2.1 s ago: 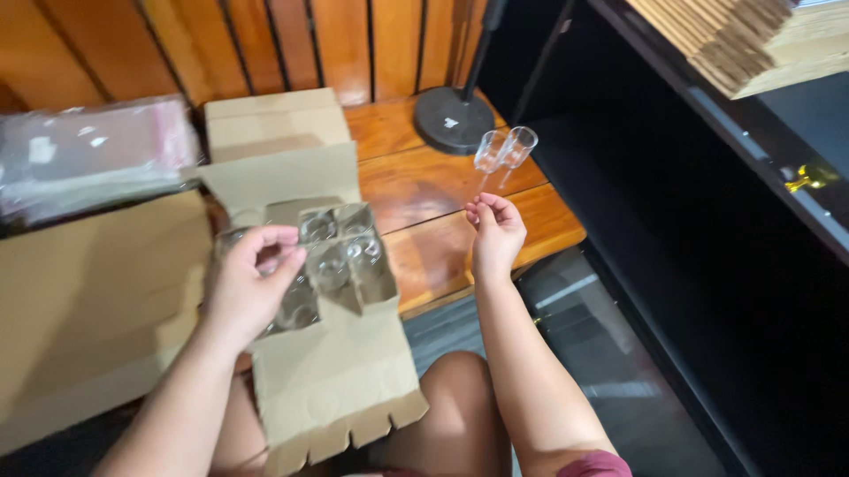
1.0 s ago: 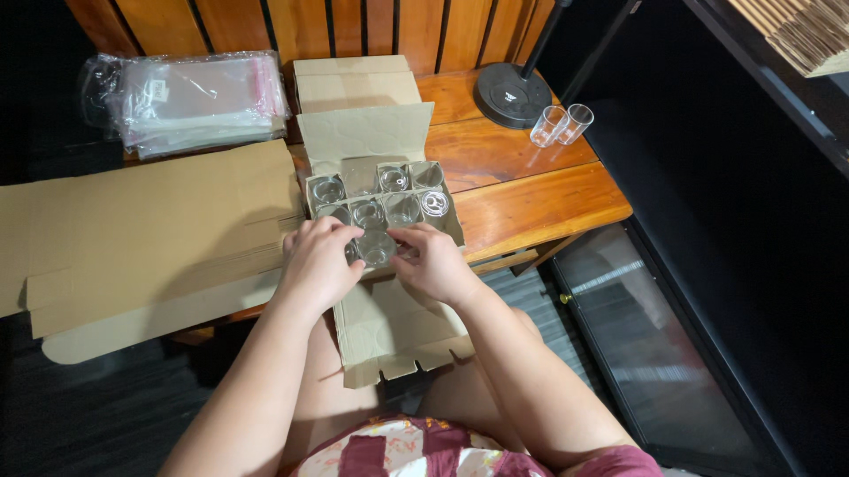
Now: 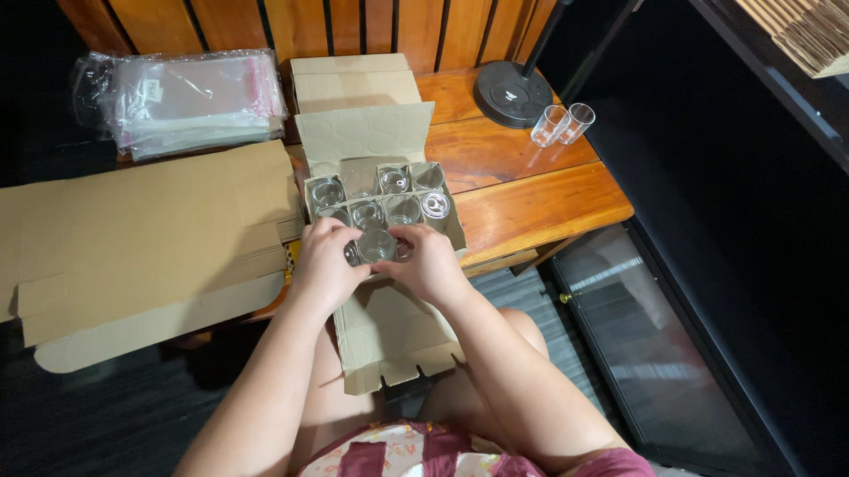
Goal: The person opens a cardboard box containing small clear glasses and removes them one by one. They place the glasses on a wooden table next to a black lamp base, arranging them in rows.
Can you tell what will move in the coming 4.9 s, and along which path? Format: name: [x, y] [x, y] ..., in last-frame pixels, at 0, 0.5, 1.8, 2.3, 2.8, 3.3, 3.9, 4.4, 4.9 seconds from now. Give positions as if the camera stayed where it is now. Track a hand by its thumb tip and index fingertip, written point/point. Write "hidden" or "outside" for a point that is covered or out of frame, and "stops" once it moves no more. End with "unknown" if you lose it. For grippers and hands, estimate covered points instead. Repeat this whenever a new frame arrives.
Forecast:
small clear glass: [377, 246] [376, 248] [391, 231] [421, 217] [502, 181] [522, 150] [519, 128] [523, 124] [525, 124]
left hand: [369, 268]/[358, 238] [369, 269]/[358, 238] [395, 253]/[374, 212] [424, 238]/[407, 195] [507, 204]/[493, 163] [526, 167]/[519, 135] [526, 146]/[515, 122] [532, 138]/[519, 119] [531, 135]/[516, 119]
right hand: [376, 269]/[394, 233] [378, 269]/[394, 232] [387, 252]/[405, 213] [418, 249]/[440, 201] [496, 202]/[524, 178] [518, 163]/[541, 148] [524, 146]/[543, 126] stops

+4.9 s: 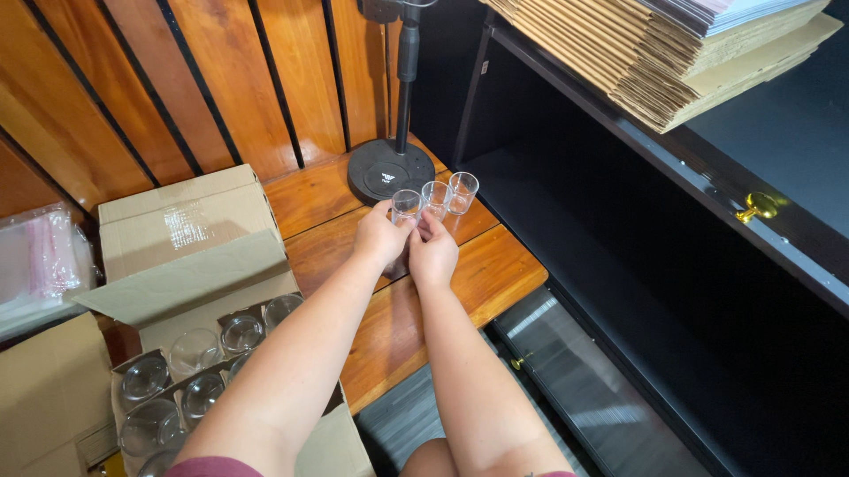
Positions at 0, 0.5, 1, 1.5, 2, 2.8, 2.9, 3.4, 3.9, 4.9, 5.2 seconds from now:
small clear glass: [157, 466] [157, 466] [157, 466] [157, 466] [164, 472] [159, 476] [161, 474] [163, 471] [165, 473] [174, 462] [164, 468]
left hand: [413, 220]/[396, 204] [390, 247]/[376, 222] [111, 434]/[108, 413] outside/[124, 469] outside/[145, 461] outside/[141, 463] outside/[143, 461] outside/[145, 458] outside/[145, 460] outside/[148, 457] outside/[137, 462]
right hand: [413, 228]/[425, 211] [425, 234]/[422, 222] [418, 258]/[420, 252] [281, 381]/[284, 366] outside/[172, 460] outside/[179, 443] outside/[182, 441] outside/[182, 439] outside/[181, 441] outside/[186, 439] outside/[183, 438]

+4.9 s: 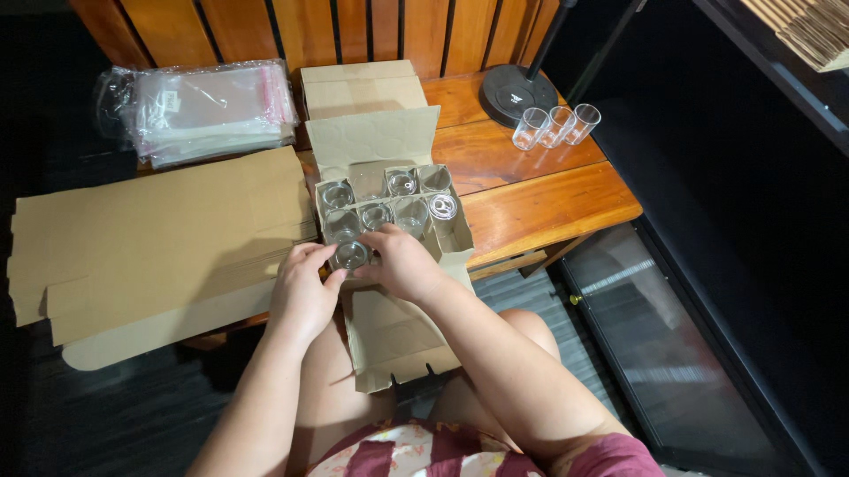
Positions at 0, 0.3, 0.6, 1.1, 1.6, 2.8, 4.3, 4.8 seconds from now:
small clear glass: [350, 256] [349, 253] [354, 245] [374, 234] [423, 222] [517, 157] [505, 128] [502, 130]
left hand: [341, 271]/[333, 248] [344, 269]/[333, 244] [349, 257]/[341, 227] [394, 236]/[340, 207] [435, 239]/[414, 220] [516, 175]/[504, 158] [506, 144]/[493, 129] [497, 142]/[483, 117]
right hand: [357, 275]/[359, 243] [358, 272]/[363, 238] [360, 259]/[366, 222] [387, 252]/[399, 201] [417, 252]/[455, 216] [510, 178]/[533, 163] [499, 141]/[516, 134] [508, 150]/[519, 142]

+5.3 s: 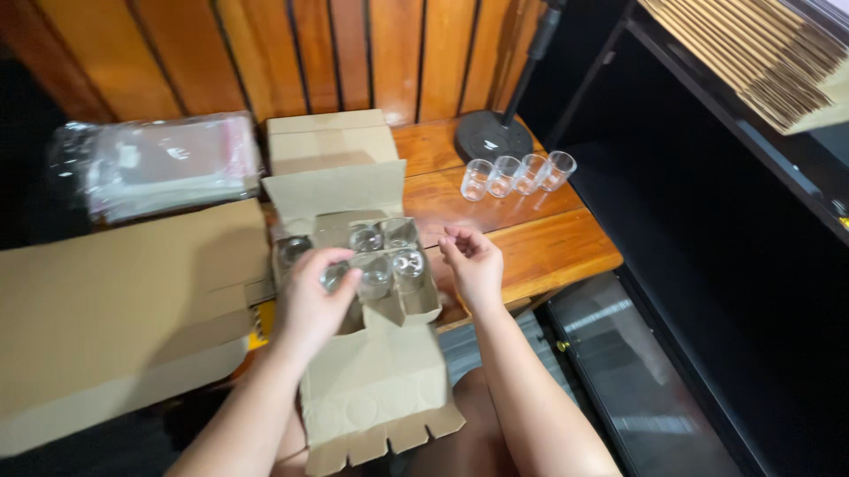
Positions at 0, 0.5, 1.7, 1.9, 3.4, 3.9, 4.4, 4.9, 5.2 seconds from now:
left hand: [356, 271]/[352, 255] [371, 287]/[361, 261] [363, 294]/[349, 259] [367, 292]/[354, 258] [368, 290]/[354, 256] stops
right hand: [441, 241]/[449, 231] [390, 286]/[391, 252] [388, 290]/[389, 249] stops

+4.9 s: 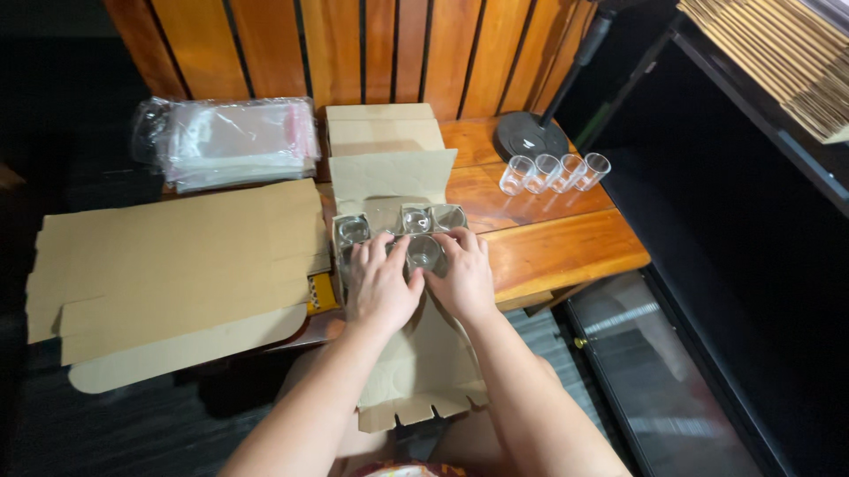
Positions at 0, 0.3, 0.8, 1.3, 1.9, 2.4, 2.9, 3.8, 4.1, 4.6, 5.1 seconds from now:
small clear glass: [423, 253] [423, 253] [425, 255] [464, 239] [568, 236] [599, 220] [608, 200] [607, 192] stops
left hand: [419, 273]/[406, 240] [418, 274]/[407, 240] [419, 270]/[409, 240] [464, 260]/[453, 219] [571, 252]/[561, 221] [593, 235]/[584, 215] [610, 212]/[598, 200] [611, 208]/[594, 198] [601, 238]/[583, 218] [466, 230]/[465, 211] [382, 274]/[377, 254]
right hand: [428, 277]/[435, 240] [427, 276]/[437, 240] [424, 273]/[439, 242] [453, 262]/[481, 228] [554, 254]/[590, 232] [595, 226]/[626, 216] [597, 207]/[627, 197] [594, 201]/[621, 189] [616, 207]/[638, 203] [570, 226]/[575, 219] [428, 265]/[434, 250]

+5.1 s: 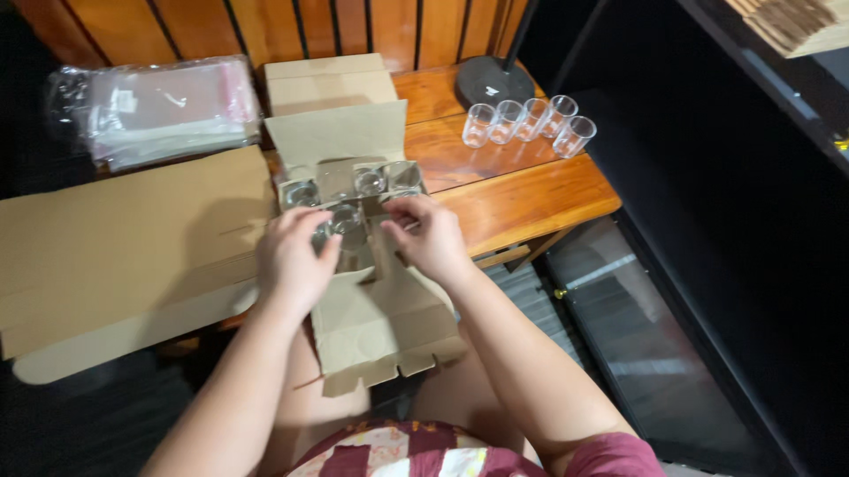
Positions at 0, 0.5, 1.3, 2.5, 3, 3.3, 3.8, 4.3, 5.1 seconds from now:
small clear glass: [345, 220] [343, 217] [346, 218] [347, 218] [347, 217] [347, 216] [350, 203] [380, 195] [452, 189]
left hand: [335, 238]/[328, 217] [328, 225]/[327, 209] [326, 226]/[328, 209] [328, 227]/[330, 207] [327, 227]/[329, 209] [326, 227]/[329, 210] [330, 214]/[328, 194] [372, 199]/[390, 216] [468, 214]/[439, 174]
right hand: [383, 224]/[388, 208] [348, 242]/[346, 207] [347, 238]/[355, 205] [347, 238]/[356, 202] [349, 240]/[355, 203] [347, 240]/[354, 202] [337, 224]/[357, 185] [374, 213]/[403, 165] [448, 217]/[475, 181]

